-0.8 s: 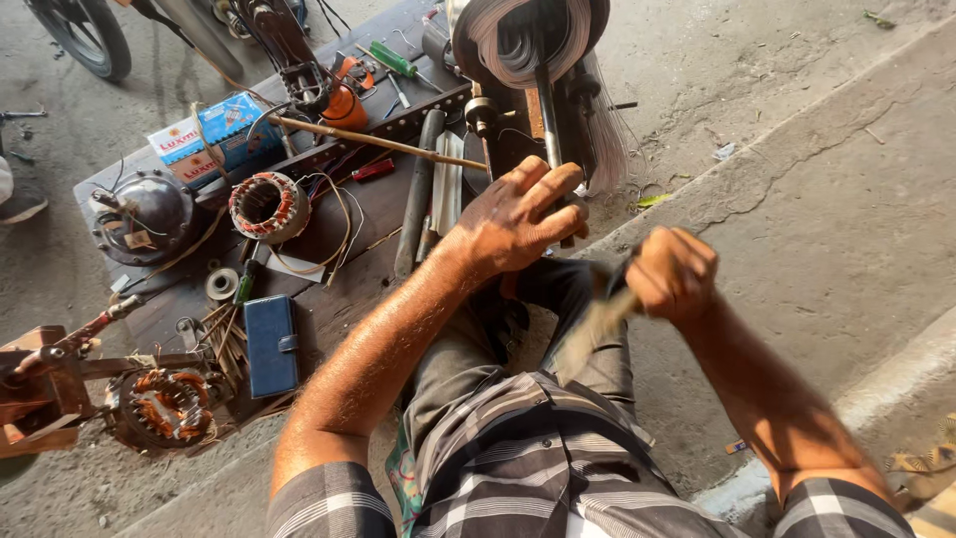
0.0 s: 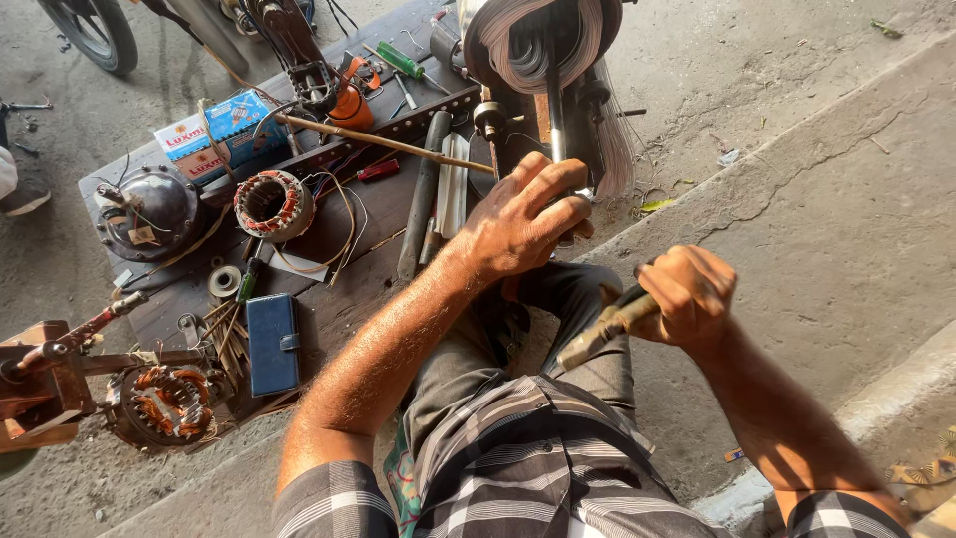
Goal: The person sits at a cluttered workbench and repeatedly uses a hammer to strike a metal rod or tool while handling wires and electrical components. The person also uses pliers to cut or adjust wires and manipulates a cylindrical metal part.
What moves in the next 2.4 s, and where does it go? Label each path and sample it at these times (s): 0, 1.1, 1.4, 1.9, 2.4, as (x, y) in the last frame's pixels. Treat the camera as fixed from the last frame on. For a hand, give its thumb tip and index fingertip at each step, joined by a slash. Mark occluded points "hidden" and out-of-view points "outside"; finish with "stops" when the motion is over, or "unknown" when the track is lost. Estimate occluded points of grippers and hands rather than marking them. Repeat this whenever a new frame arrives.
hammer: (612, 323) (612, 280) (604, 298) (604, 246) (602, 342)
left hand: (577, 230)/(585, 205) (587, 229)/(590, 202) (586, 224)/(591, 201) (581, 225)/(586, 202) (568, 243)/(569, 219)
right hand: (608, 322)/(645, 275) (614, 284)/(658, 244) (604, 283)/(648, 251) (606, 276)/(647, 244) (574, 310)/(602, 279)

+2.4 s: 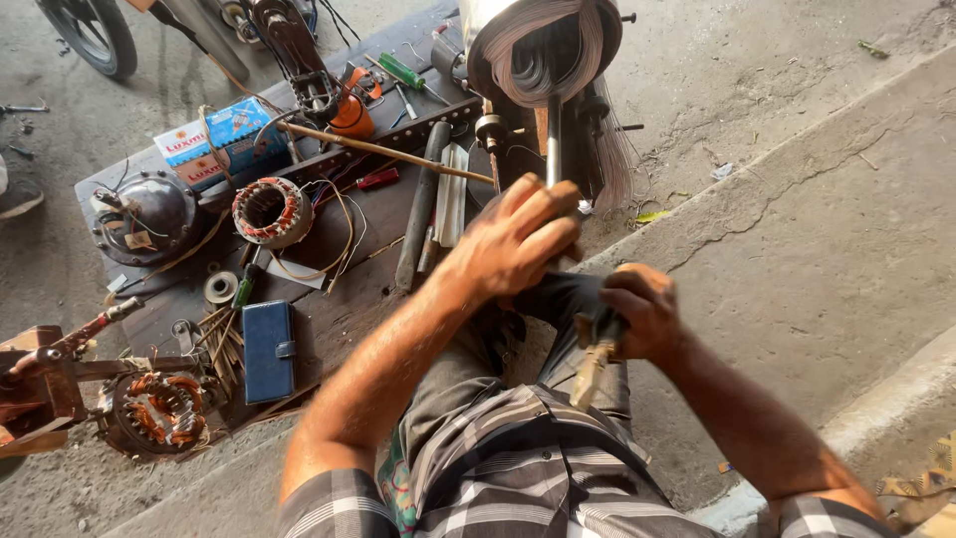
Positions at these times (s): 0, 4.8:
hammer: (600, 348) (550, 278)
right hand: (573, 316)/(600, 286) (569, 303)/(580, 288)

